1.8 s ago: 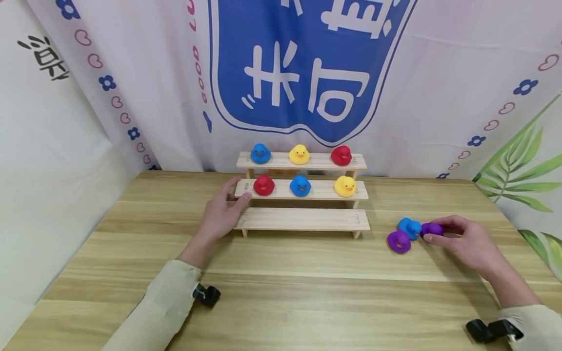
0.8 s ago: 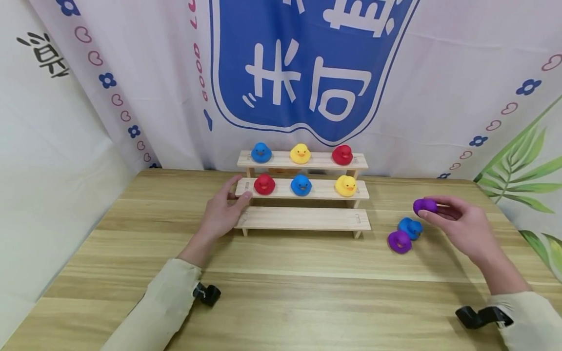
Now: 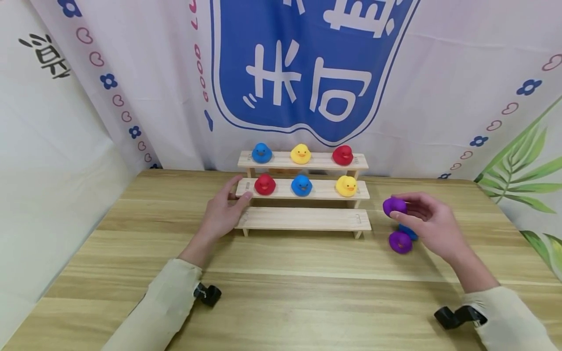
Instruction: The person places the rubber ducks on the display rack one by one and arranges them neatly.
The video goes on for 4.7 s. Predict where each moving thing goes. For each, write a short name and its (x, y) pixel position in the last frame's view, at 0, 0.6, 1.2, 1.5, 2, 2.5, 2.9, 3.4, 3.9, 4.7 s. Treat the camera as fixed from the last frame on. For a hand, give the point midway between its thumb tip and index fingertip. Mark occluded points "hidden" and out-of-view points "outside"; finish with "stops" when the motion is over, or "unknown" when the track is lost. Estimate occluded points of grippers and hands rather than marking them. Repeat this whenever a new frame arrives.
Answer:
purple rubber duck: (394, 207) (370, 213) (349, 216) (338, 215) (319, 215) (302, 213) (294, 213) (283, 212) (276, 214) (267, 216)
right hand: (384, 205) (360, 211) (340, 214) (328, 214) (309, 213) (292, 212) (284, 212) (273, 212) (265, 212) (255, 215)

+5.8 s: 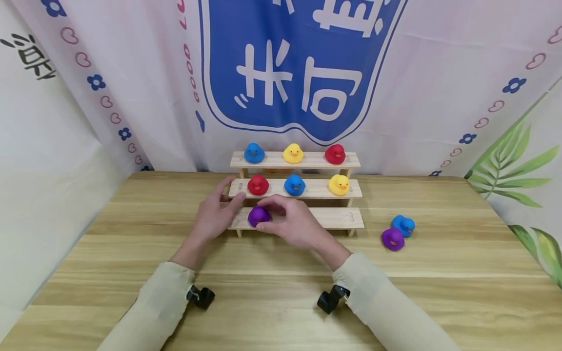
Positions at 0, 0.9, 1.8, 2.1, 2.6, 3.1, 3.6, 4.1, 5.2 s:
blue rubber duck: (403, 225) (403, 225) (403, 225) (403, 225) (403, 225) (403, 225) (403, 225) (403, 225) (404, 212)
right hand: (249, 215) (282, 208) (332, 202) (351, 197) (374, 196) (391, 202) (394, 215) (393, 221) (396, 210)

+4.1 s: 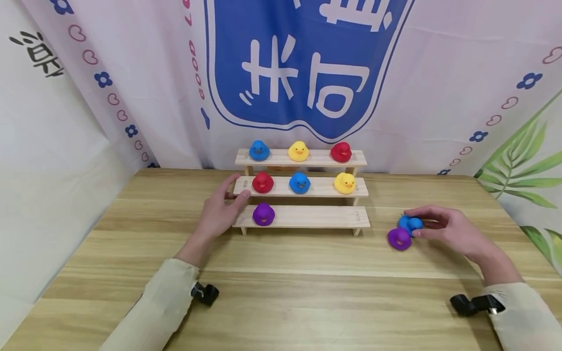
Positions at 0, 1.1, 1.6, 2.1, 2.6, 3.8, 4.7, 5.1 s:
blue rubber duck: (410, 225) (411, 212) (404, 205) (388, 207) (376, 211) (320, 212) (300, 215) (300, 215)
right hand: (400, 221) (403, 210) (396, 204) (380, 206) (367, 209) (311, 212) (289, 213) (288, 214)

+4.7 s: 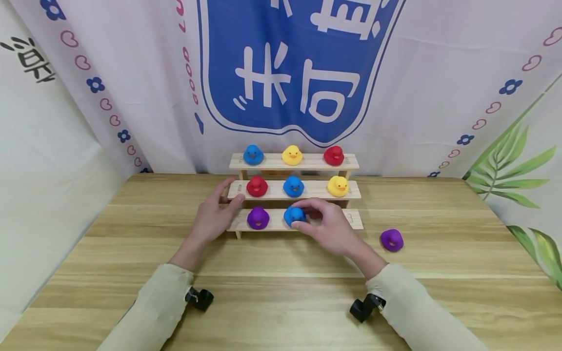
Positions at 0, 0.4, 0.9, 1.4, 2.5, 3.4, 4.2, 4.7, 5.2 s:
purple rubber duck: (392, 240) (392, 240) (392, 240) (392, 240) (392, 240) (391, 240) (390, 232) (375, 215) (352, 217)
right hand: (283, 216) (282, 217) (286, 216) (303, 216) (365, 214) (380, 233) (378, 230) (365, 213) (343, 215)

